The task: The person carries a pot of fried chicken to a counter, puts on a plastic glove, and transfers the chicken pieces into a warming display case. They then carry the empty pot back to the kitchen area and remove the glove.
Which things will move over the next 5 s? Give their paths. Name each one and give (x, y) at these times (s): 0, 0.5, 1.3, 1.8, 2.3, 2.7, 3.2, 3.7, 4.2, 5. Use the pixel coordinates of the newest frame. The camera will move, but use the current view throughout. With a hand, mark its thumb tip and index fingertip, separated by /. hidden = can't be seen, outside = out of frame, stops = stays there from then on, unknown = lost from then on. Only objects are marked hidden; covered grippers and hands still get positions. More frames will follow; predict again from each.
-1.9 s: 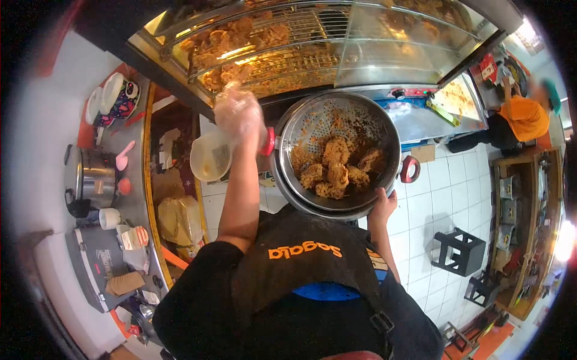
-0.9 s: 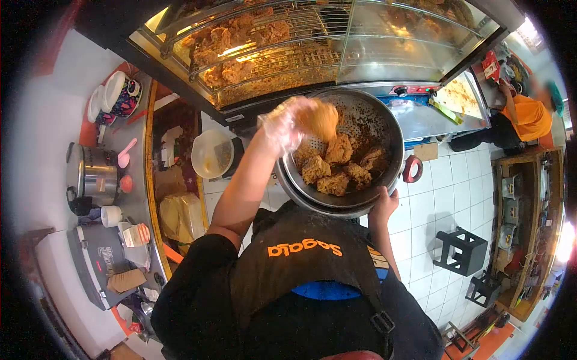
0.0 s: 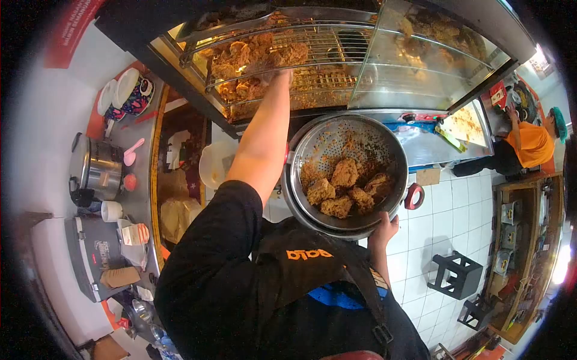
fried chicken piece: (344, 173) (344, 173) (344, 173) (355, 173) (348, 139) (293, 80) hidden hidden hidden hidden
fried chicken piece: (320, 192) (320, 192) (320, 192) (320, 192) (320, 192) (320, 192) (320, 192) (320, 192) (326, 182) (274, 80)
left hand: (290, 53)/(279, 49) (296, 53)/(288, 49) (313, 110)/(308, 104) (360, 188)/(349, 160) (350, 135)/(357, 132) (305, 80)/(304, 79) (279, 76)/(274, 74) (310, 131)/(315, 122) (331, 181)/(325, 165) (268, 84)/(262, 87)

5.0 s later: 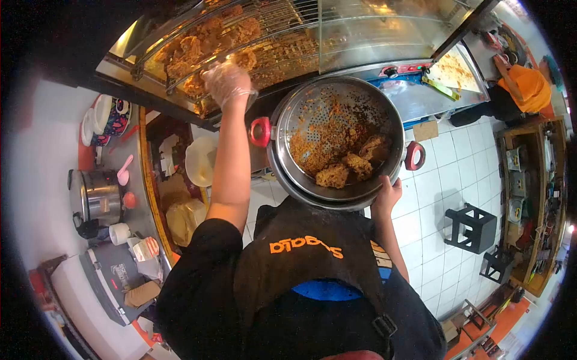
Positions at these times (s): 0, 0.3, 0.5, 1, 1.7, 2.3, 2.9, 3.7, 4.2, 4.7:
fried chicken piece: (372, 147) (372, 147) (375, 144) (383, 137) (303, 48) hidden hidden hidden hidden hidden
left hand: (234, 68)/(230, 72) (319, 109)/(327, 103) (381, 147)/(381, 128) (379, 140)/(387, 120) (303, 53)/(304, 34) (254, 65)/(252, 60) (325, 173)/(321, 170) (197, 71)/(191, 79) (202, 69)/(201, 83) (347, 170)/(359, 146)

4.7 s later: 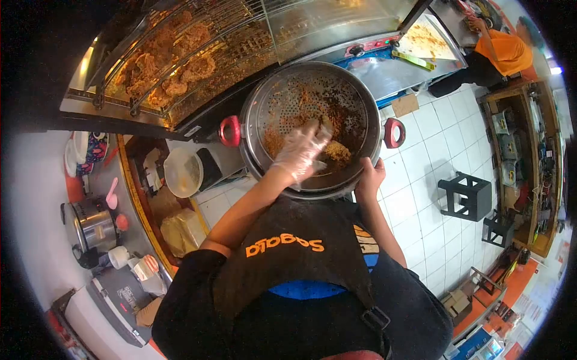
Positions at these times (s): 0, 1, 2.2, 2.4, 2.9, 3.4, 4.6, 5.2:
steel steamer pot with red handles: (312, 129) (311, 130) (314, 128) (315, 129) (317, 128) (370, 132) (463, 77) (458, 86)
sliding glass door: (335, 20) (335, 20) (335, 20) (335, 20) outside (169, 62) (191, 43) (192, 49)
fried chicken piece: (336, 152) (219, 77) hidden hidden hidden hidden hidden hidden
left hand: (322, 158)/(330, 132) (203, 84)/(204, 83) (228, 112)/(220, 102) (316, 73)/(328, 50) (341, 5)/outside (247, 31)/(249, 3) (280, 43)/(290, 26) (313, 66)/(317, 38)
right hand: (364, 159)/(365, 154) (364, 158)/(364, 154) (364, 159)/(366, 150) (365, 159)/(366, 151) (369, 159)/(369, 148) (413, 176)/(418, 159) (485, 118)/(488, 112) (487, 123)/(487, 113)

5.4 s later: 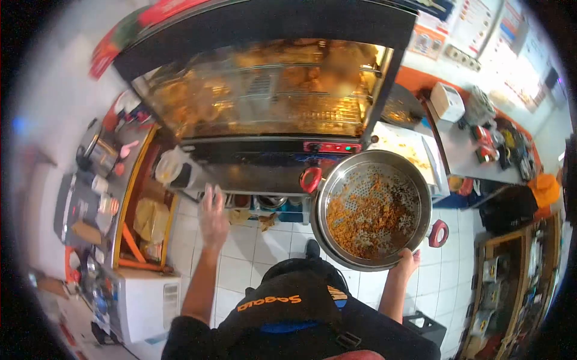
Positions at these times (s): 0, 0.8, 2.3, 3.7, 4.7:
steel steamer pot with red handles: (372, 210) (145, 330) hidden (57, 282) (49, 222)
left hand: (220, 211)/(218, 191) outside unknown
right hand: (402, 252)/(409, 240) (183, 321)/(179, 314) outside (61, 282)/(63, 276) (53, 220)/(53, 217)

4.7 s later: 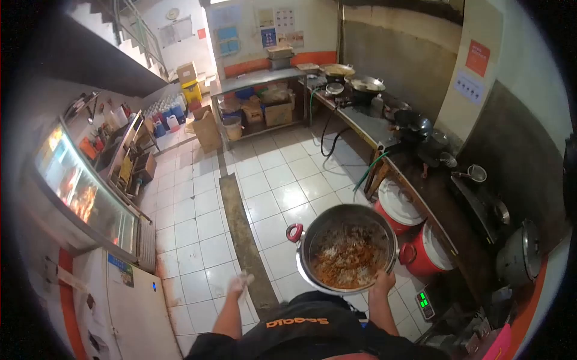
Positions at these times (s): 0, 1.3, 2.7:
steel steamer pot with red handles: (348, 248) (364, 113) (353, 84)
left hand: (246, 276)/(247, 272) (286, 124)/(285, 126) (301, 88)/(304, 92)
right hand: (378, 272)/(384, 264) (372, 129)/(379, 136) (311, 91)/(310, 90)

